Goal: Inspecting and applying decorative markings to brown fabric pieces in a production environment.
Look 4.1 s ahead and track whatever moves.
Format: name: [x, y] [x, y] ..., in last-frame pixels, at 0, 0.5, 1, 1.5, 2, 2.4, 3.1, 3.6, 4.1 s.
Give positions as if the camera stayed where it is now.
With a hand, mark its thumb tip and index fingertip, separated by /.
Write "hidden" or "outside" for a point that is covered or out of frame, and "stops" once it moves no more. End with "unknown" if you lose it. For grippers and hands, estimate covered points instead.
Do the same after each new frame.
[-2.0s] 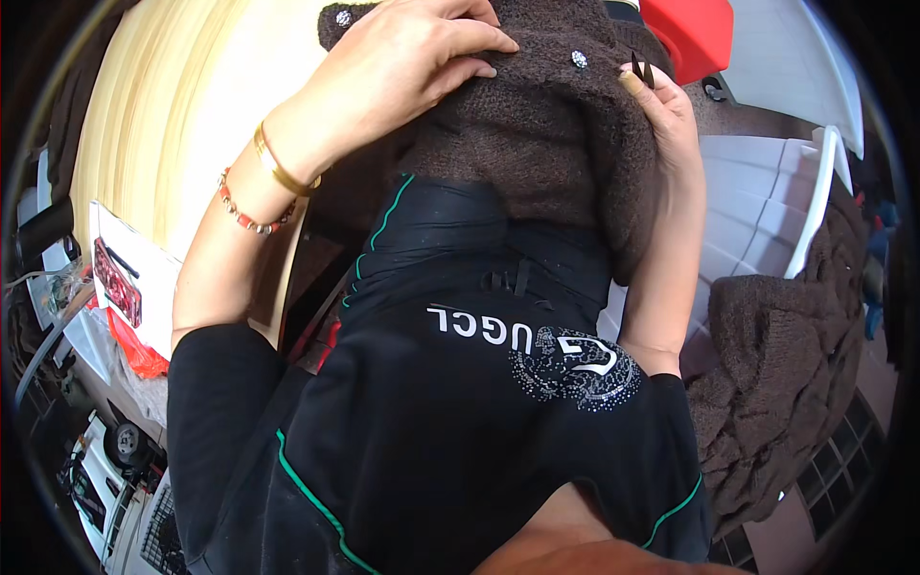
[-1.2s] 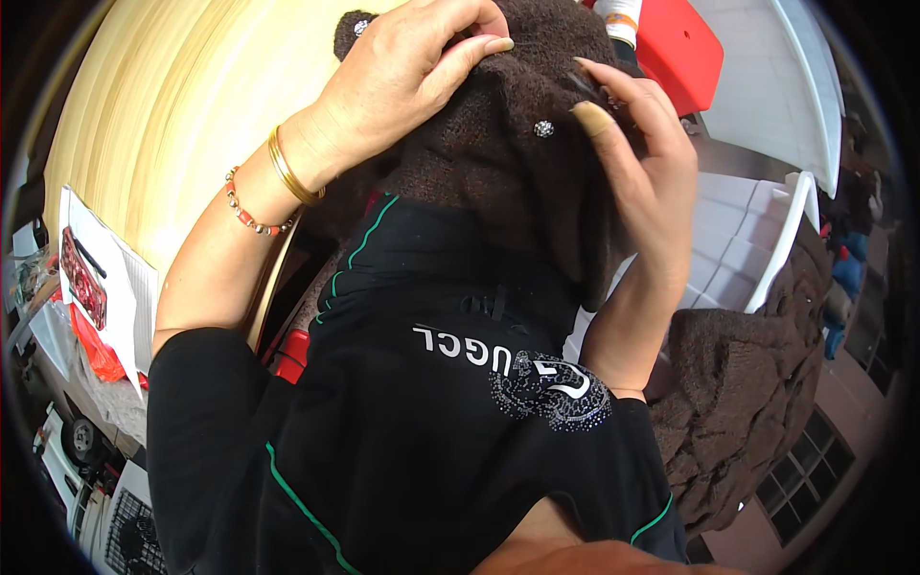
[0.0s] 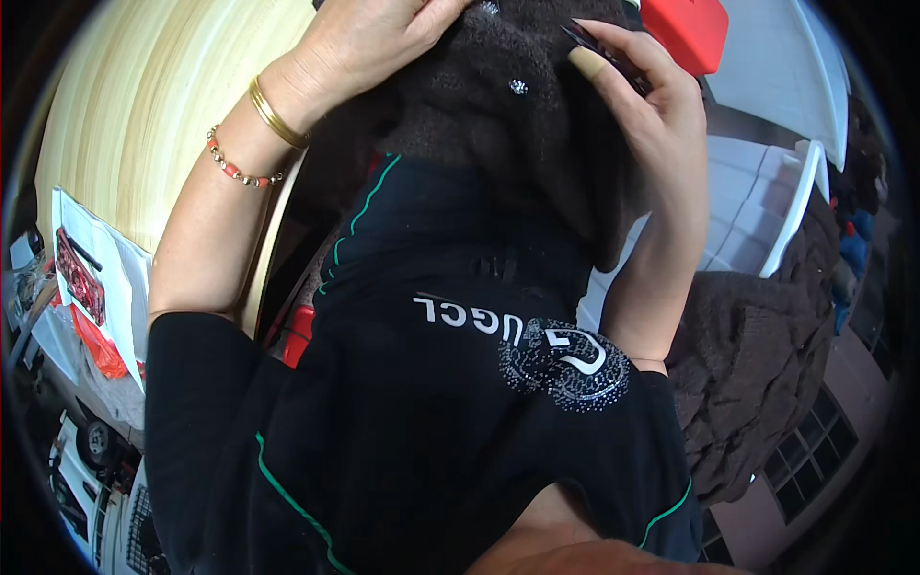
black thread snips: [607, 57] [591, 155] [624, 134] [639, 121] [559, 86] [551, 84] [690, 158] [725, 196] [733, 187]
brown knit cardigan: [503, 101] [596, 136] [570, 125] [612, 124] [549, 109] [559, 123] [634, 96] [819, 160] hidden
left hand: outside [569, 99]/[595, 108] [503, 84]/[535, 76] [561, 72]/[574, 67] [533, 33]/[530, 33] [575, 54]/[575, 53] [512, 116]/outside unknown
right hand: [586, 61]/[584, 33] [562, 158]/[593, 136] [599, 127]/[618, 116] [615, 121]/[624, 83] [553, 102]/[551, 69] [545, 94]/[543, 64] [679, 160]/[682, 136] [721, 184]/[728, 166] [728, 193]/[736, 174]

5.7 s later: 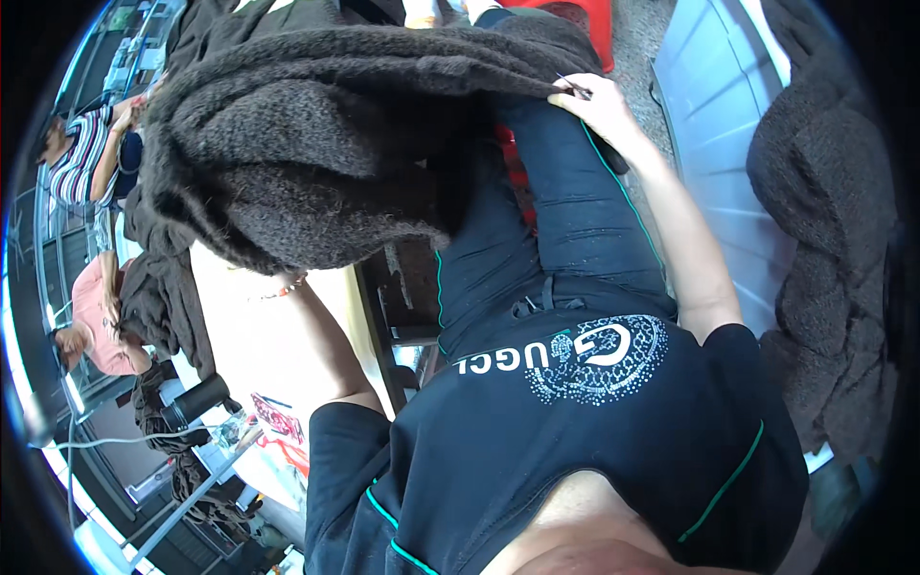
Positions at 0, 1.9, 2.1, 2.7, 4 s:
black thread snips: [575, 89] hidden outside [455, 66] [508, 24]
brown knit cardigan: [323, 144] [382, 190] [405, 172] [461, 137] [463, 121]
left hand: [201, 217]/[184, 201] [260, 289]/[256, 263] [333, 171]/[351, 151] [422, 129]/[437, 116] [451, 137]/[472, 122]

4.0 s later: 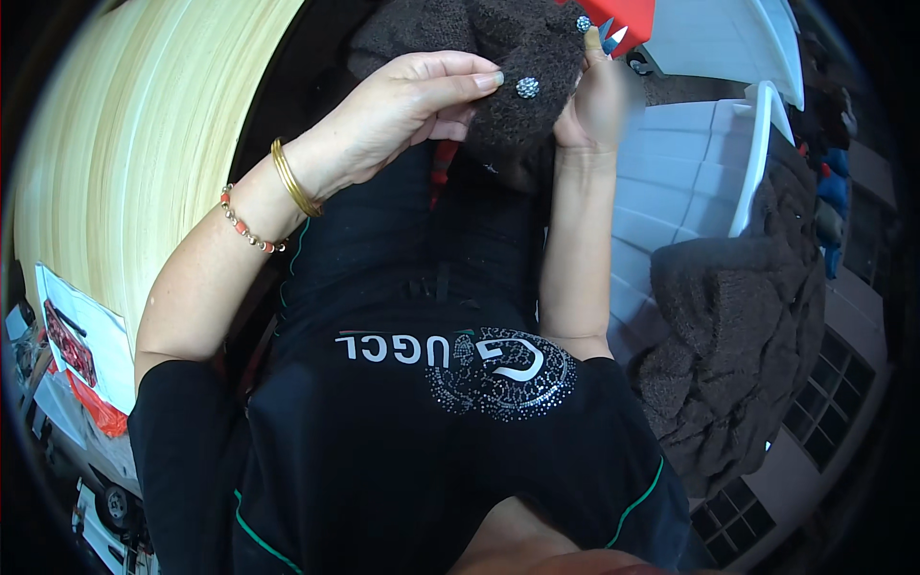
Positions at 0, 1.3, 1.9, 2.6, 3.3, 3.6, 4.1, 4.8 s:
black thread snips: [611, 37] [630, 45] [582, 137] [572, 144] [577, 145] [550, 180] [542, 163] [547, 168]
brown knit cardigan: [496, 72] [508, 74] [515, 101] [519, 100] [526, 115] [545, 123] [537, 113] [540, 113]
left hand: [488, 81]/[511, 82] [503, 142]/[488, 151] [494, 102]/[495, 109] [501, 115]/[497, 124] [499, 118]/[501, 121] [496, 107]/[506, 115] [501, 128]/[516, 135] [507, 132]/[526, 138]
right hand: [595, 27]/[577, 12] [622, 37]/[614, 21] [546, 126]/[542, 103] [530, 138]/[528, 124] [548, 137]/[549, 115] [531, 187]/[551, 153] [529, 166]/[552, 139] [532, 173]/[555, 148]

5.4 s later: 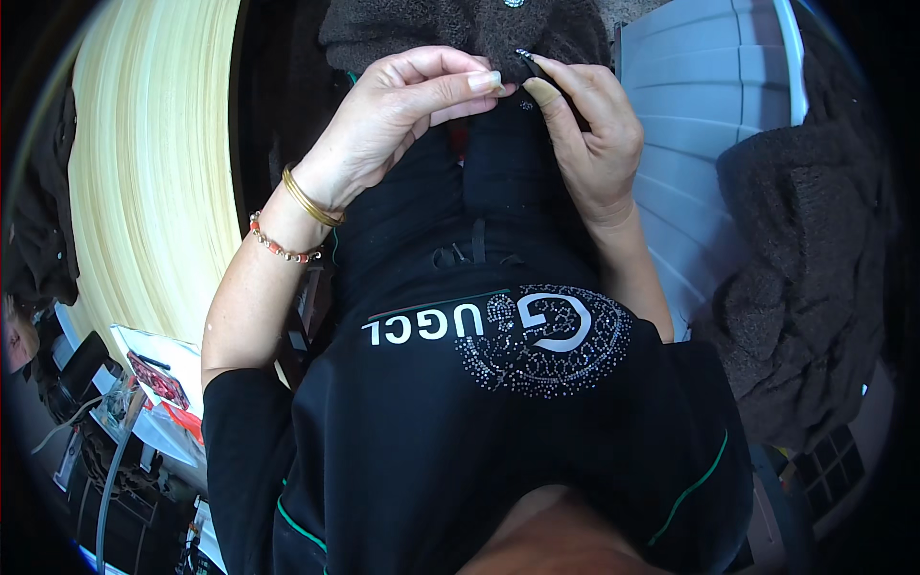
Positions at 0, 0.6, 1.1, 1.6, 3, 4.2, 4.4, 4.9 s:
black thread snips: [548, 83] [603, 23] [734, 3] [654, 2] [572, 111] [656, 118] [659, 113] [638, 105]
brown knit cardigan: [489, 29] [507, 42] [543, 5] [519, 43] [522, 62] [492, 22] [491, 23] hidden
left hand: [476, 76]/[494, 74] [510, 75]/[515, 44] [517, 64]/[512, 45] [511, 110]/[509, 64] [511, 115]/[519, 84] [472, 5]/outside outside unknown
right hand: [531, 87]/[541, 53] [555, 26]/[556, 37] outside [604, 2]/[601, 9] [581, 125]/[563, 92] [633, 118]/[640, 82] [638, 109]/[646, 73] [625, 115]/[636, 83]

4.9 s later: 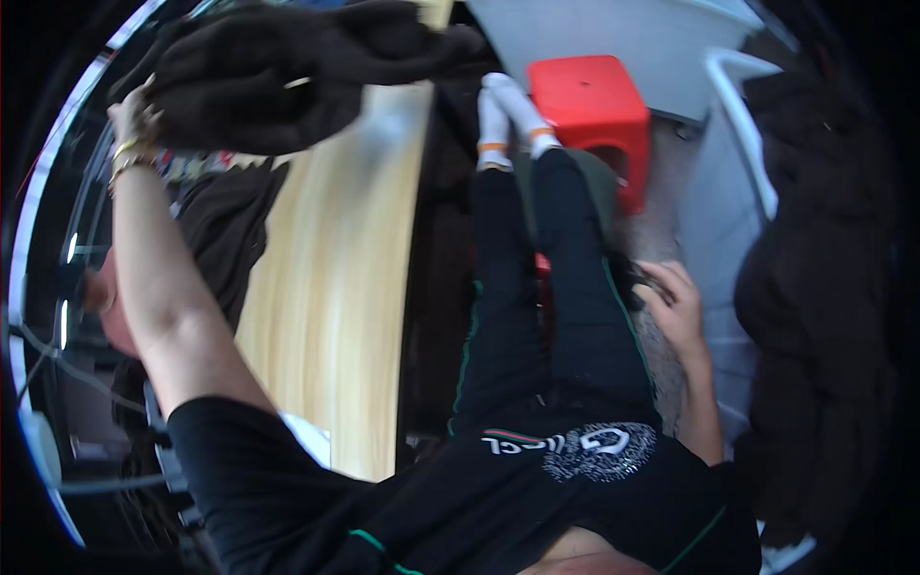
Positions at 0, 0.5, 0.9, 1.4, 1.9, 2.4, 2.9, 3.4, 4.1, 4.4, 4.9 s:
black thread snips: [647, 280] [677, 329] [732, 403] [747, 367] [800, 254] [770, 189] [631, 335] [588, 393] [550, 282] [564, 286] [565, 271]
brown knit cardigan: [798, 266] [798, 266] [812, 286] [657, 167] [635, 202] [637, 243] [623, 261] [567, 315] [528, 316] [531, 314] [539, 312]
left hand: [156, 75]/[142, 88] [688, 143]/[676, 80] [808, 274]/[823, 237] [450, 209]/[470, 172] [347, 276]/[355, 262] [407, 342]/[426, 320] [603, 227]/[608, 180] [544, 248]/[552, 240] [440, 255]/[441, 241] [448, 254]/[445, 241] [472, 276]/[469, 281]
right hand: [641, 291]/[642, 265] [663, 346]/[665, 310] [709, 438]/[718, 388] [739, 388]/[748, 332] [790, 241]/[820, 229] [741, 177]/[762, 161] [592, 374]/[573, 316] [570, 440]/[529, 415] [543, 284]/[527, 255] [553, 291]/[543, 266] [563, 280]/[546, 259]

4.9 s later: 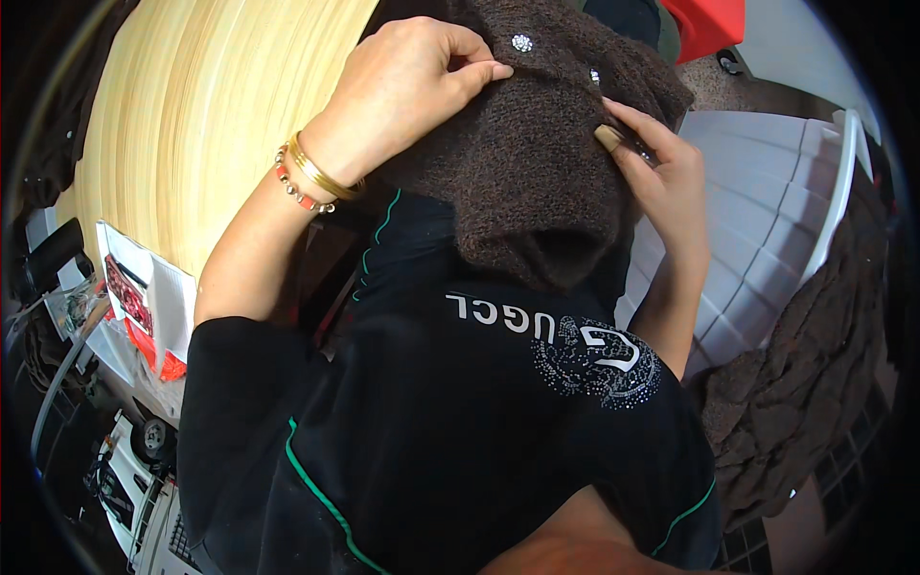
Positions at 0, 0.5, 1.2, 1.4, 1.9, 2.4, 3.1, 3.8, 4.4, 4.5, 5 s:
black thread snips: [630, 138] [611, 81] [570, 79] [571, 78] [564, 78] [565, 78] [553, 137] [553, 160] [597, 107] [597, 103] [594, 98]
brown knit cardigan: [532, 144] [529, 134] [526, 146] [524, 149] [526, 151] [531, 154] [547, 170] [542, 185] [544, 173] stops
left hand: [500, 70]/[481, 72] [489, 46]/[471, 36] [501, 68]/[480, 73] [512, 55]/[520, 39] [518, 74]/[519, 79] [517, 86]/[522, 87] [519, 56]/[517, 49] [562, 94]/[569, 87] [565, 84]/[563, 79] stops
right hand: [620, 146]/[610, 104] [584, 95]/[602, 53] [568, 98]/[570, 56] [571, 98]/[576, 56] [570, 100]/[576, 62] [572, 96]/[575, 65] [551, 156]/[565, 117] [558, 177]/[566, 135] [606, 128]/[609, 95] [605, 124]/[609, 93] [598, 115]/[601, 87]

